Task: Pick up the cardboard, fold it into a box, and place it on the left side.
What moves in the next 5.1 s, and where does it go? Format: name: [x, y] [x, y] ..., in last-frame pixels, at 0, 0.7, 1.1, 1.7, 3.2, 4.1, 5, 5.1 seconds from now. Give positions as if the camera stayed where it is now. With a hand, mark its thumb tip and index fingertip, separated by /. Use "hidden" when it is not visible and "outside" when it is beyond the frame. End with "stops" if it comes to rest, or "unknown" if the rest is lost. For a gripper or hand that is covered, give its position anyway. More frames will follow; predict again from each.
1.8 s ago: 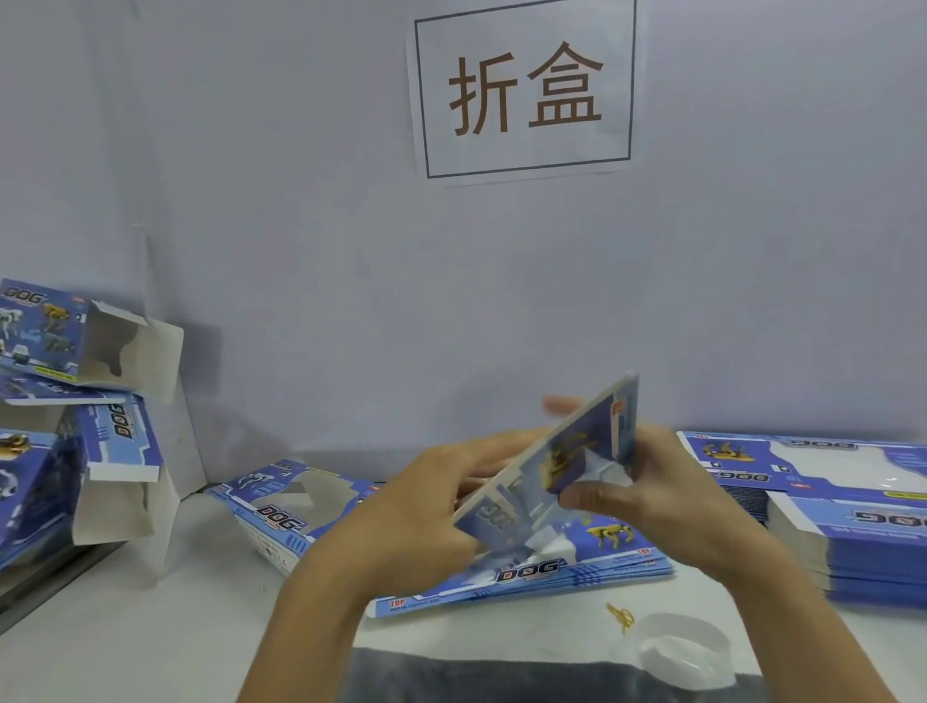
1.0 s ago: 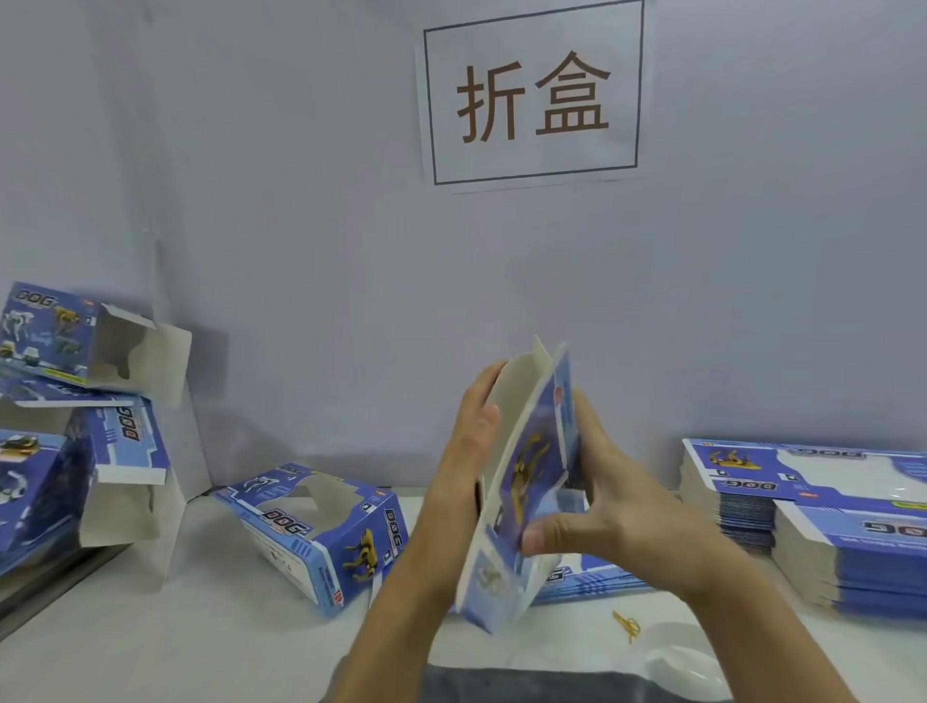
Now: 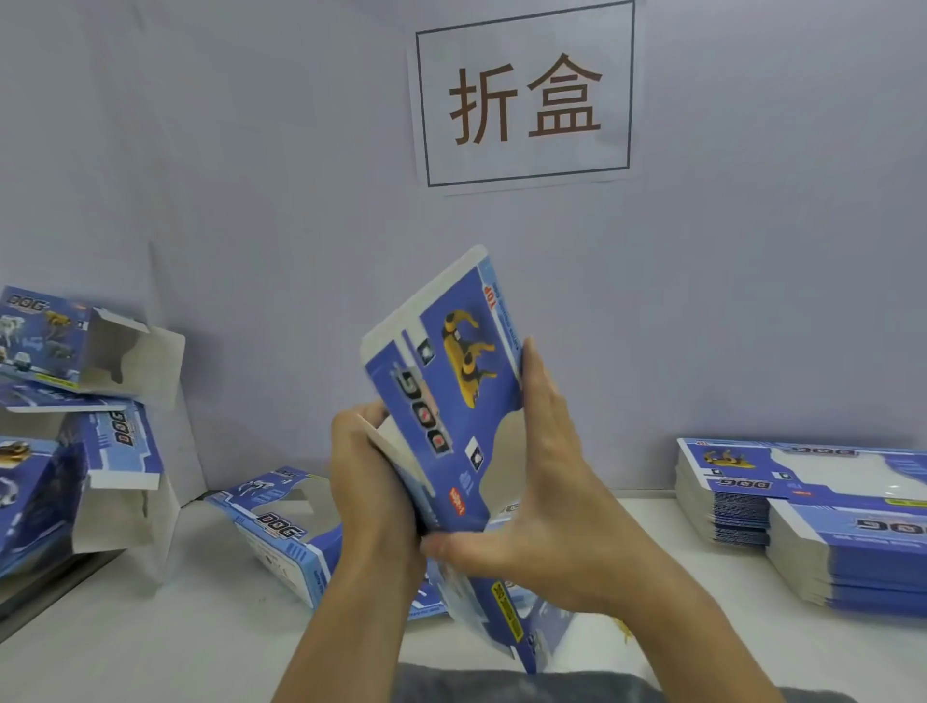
blue DOG toy carton: [463, 457] [546, 444] [602, 407] [517, 484] [508, 518] [515, 524] stops
left hand: [395, 405]/[428, 409] [539, 480]/[508, 403] [638, 535]/[518, 379] [491, 396]/[440, 327] [433, 398]/[412, 329] [435, 403]/[467, 399] [486, 400]/[473, 397] [481, 397]/[474, 392]
right hand: [423, 561]/[536, 327] [596, 374]/[584, 361] [577, 396]/[617, 360] [536, 434]/[611, 324] [559, 412]/[537, 346] [574, 420]/[535, 390] [555, 419]/[542, 388] [563, 412]/[544, 392]

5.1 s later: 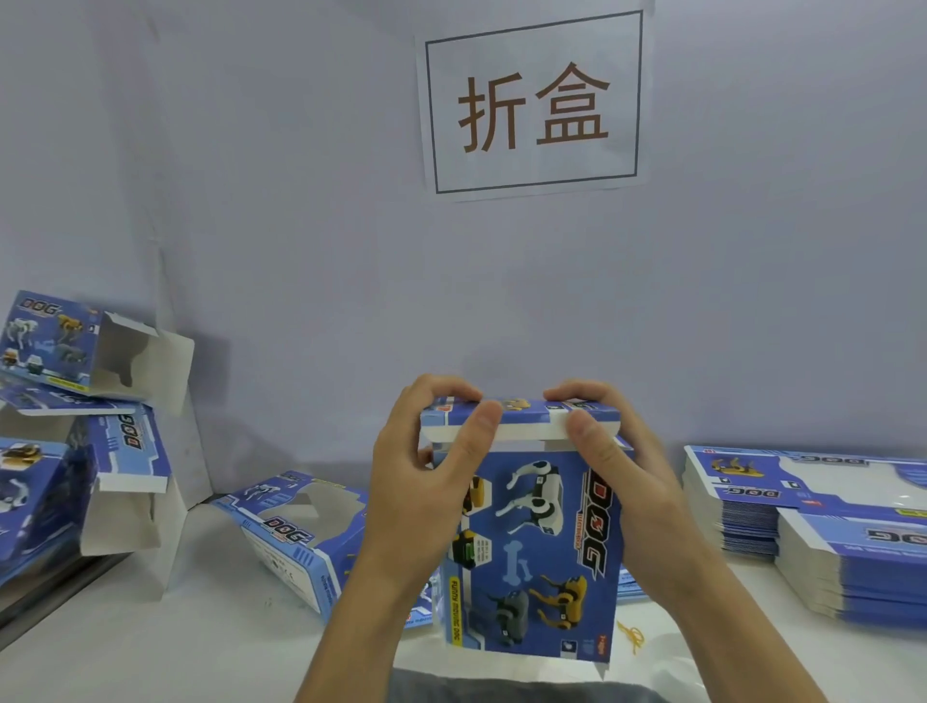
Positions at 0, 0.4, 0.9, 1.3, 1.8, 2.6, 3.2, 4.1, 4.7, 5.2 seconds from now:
blue DOG toy carton: [527, 533] [536, 532] [555, 533] [551, 532] [543, 529] [529, 390] [500, 535] [533, 564] [536, 567] [526, 582]
left hand: [492, 404]/[484, 399] [509, 417]/[499, 413] [530, 431]/[546, 422] [528, 428]/[553, 426] [527, 454]/[540, 436] [474, 445]/[455, 431] [453, 429]/[430, 387] [491, 436]/[471, 418] [483, 414]/[477, 466] [468, 447]/[476, 407]
right hand: [574, 420]/[553, 399] [566, 437]/[559, 417] [608, 420]/[581, 418] [593, 428]/[576, 418] [600, 415]/[576, 403] [563, 416]/[576, 410] [534, 492]/[542, 422] [582, 420]/[543, 420] [599, 413]/[552, 456] [563, 456]/[550, 432]

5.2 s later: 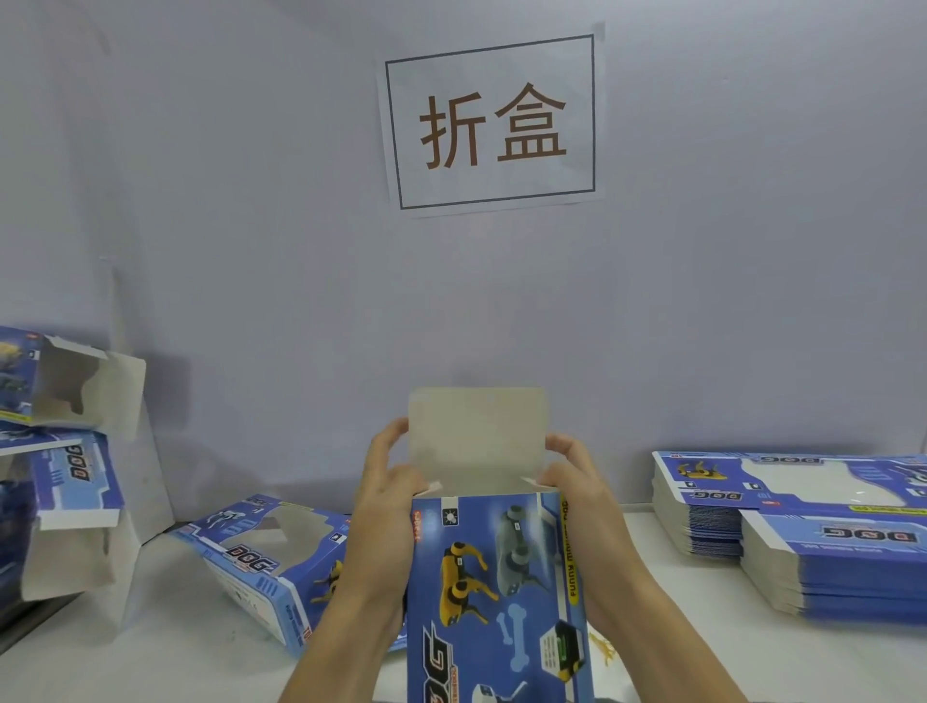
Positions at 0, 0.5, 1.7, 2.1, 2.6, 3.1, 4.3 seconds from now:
blue DOG toy carton: [492, 602] [496, 598] [470, 642] [476, 604] [513, 489] [536, 560] hidden
blue DOG toy carton: [272, 561] [272, 561] [272, 561] [272, 561] [272, 561] [272, 561] [426, 484]
left hand: [432, 466]/[439, 424] [420, 416]/[455, 443] [440, 505]/[451, 502] [385, 476]/[385, 464] [472, 533]/[453, 456] [409, 519]/[438, 502] [368, 525]/[431, 486]
right hand: [527, 471]/[513, 447] [499, 474]/[510, 444] [509, 507]/[494, 500] [485, 479]/[471, 459] [592, 430]/[598, 411] [615, 537]/[594, 524] [549, 485]/[515, 512]

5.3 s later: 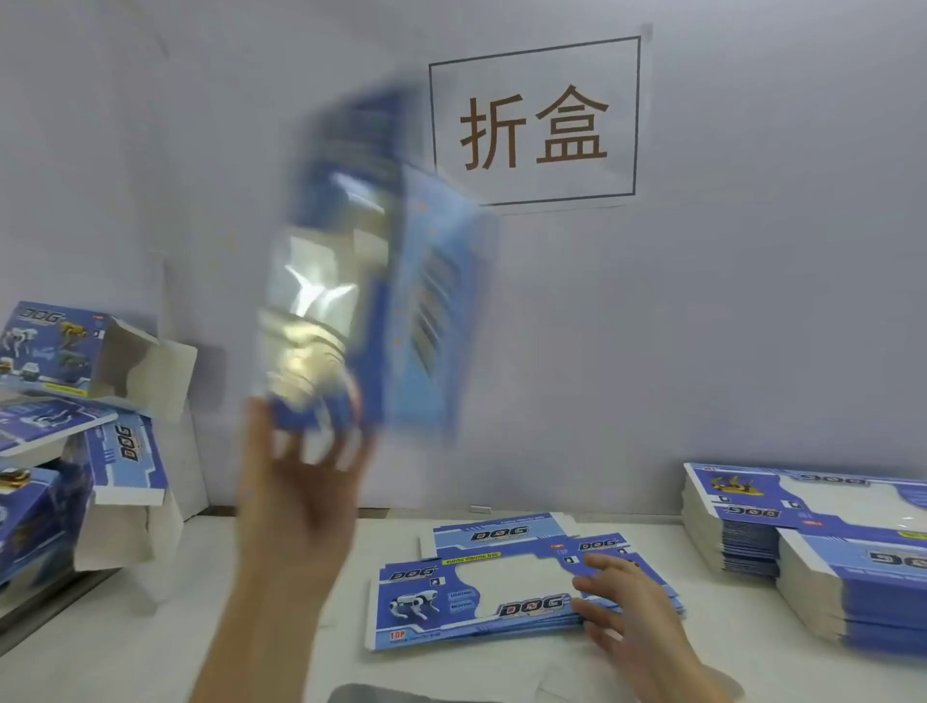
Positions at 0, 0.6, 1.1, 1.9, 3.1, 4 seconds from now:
blue DOG toy carton: [510, 584] [512, 584] [505, 481] [544, 441] [505, 414] [518, 451]
left hand: [279, 374]/[329, 380] [467, 638]/[438, 575] [425, 522]/[426, 516] [442, 443]/[409, 408] [466, 469]/[489, 459] [484, 494]/[496, 387]
right hand: [590, 592]/[576, 570] [583, 589]/[568, 570] [588, 544]/[569, 538] [605, 481]/[585, 446] [572, 445]/[550, 426] [542, 498]/[498, 468]

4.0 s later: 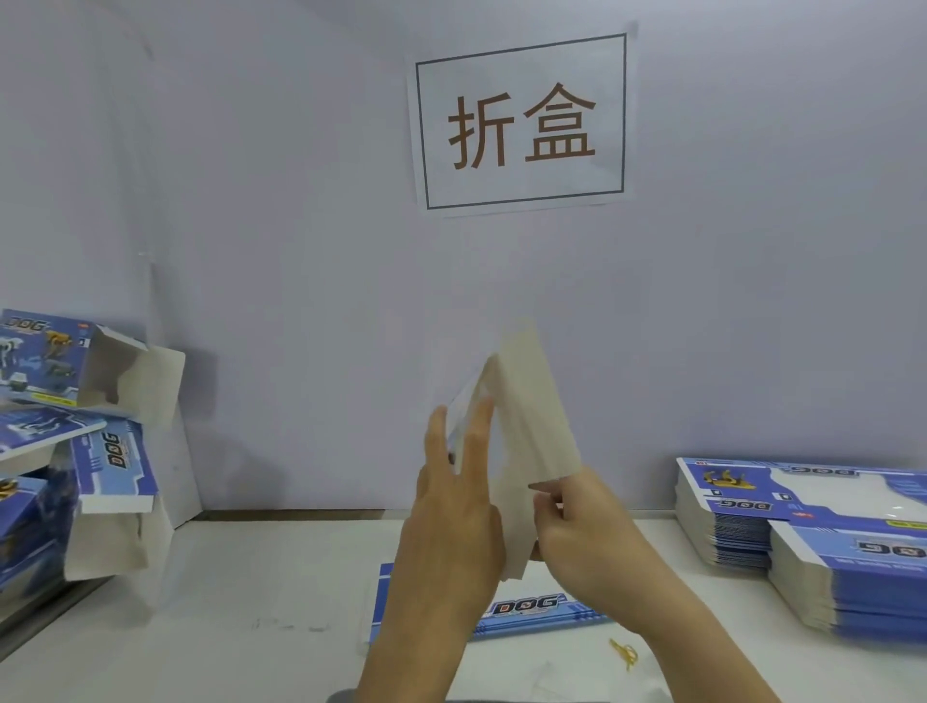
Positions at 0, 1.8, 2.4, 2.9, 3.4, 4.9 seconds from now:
blue DOG toy carton: [507, 449] hidden hidden hidden [514, 466] [505, 501]

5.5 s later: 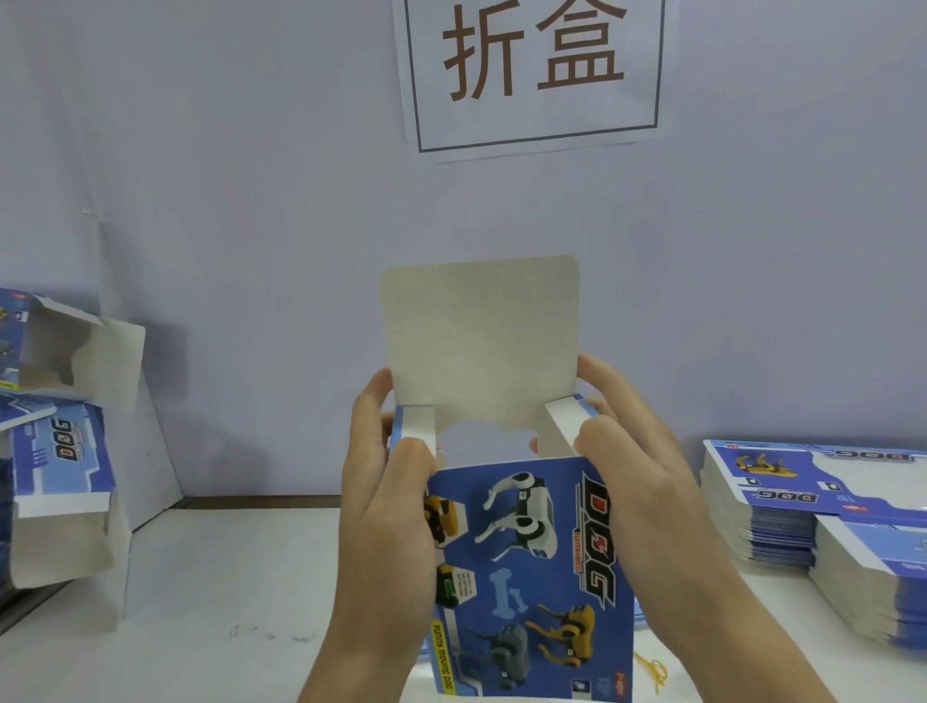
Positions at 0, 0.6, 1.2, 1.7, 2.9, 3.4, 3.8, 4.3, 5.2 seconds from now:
blue DOG toy carton: [514, 544] [515, 544] [495, 541] [636, 481] [589, 612] [584, 596] [607, 494] [536, 517] [524, 553]
left hand: [424, 448]/[427, 360] [424, 435]/[430, 414] [343, 380]/[362, 377] [392, 411]/[408, 404] [474, 491]/[478, 470] [421, 456]/[409, 438] [411, 422]/[407, 387] [465, 435]/[436, 345] [437, 438]/[416, 358]
right hand: [576, 429]/[535, 355] [595, 427]/[565, 421] [577, 478]/[574, 318] [737, 370]/[672, 368] [567, 490]/[550, 467] [633, 443]/[533, 443] [678, 384]/[650, 364] [573, 465]/[574, 352] [588, 424]/[571, 345]

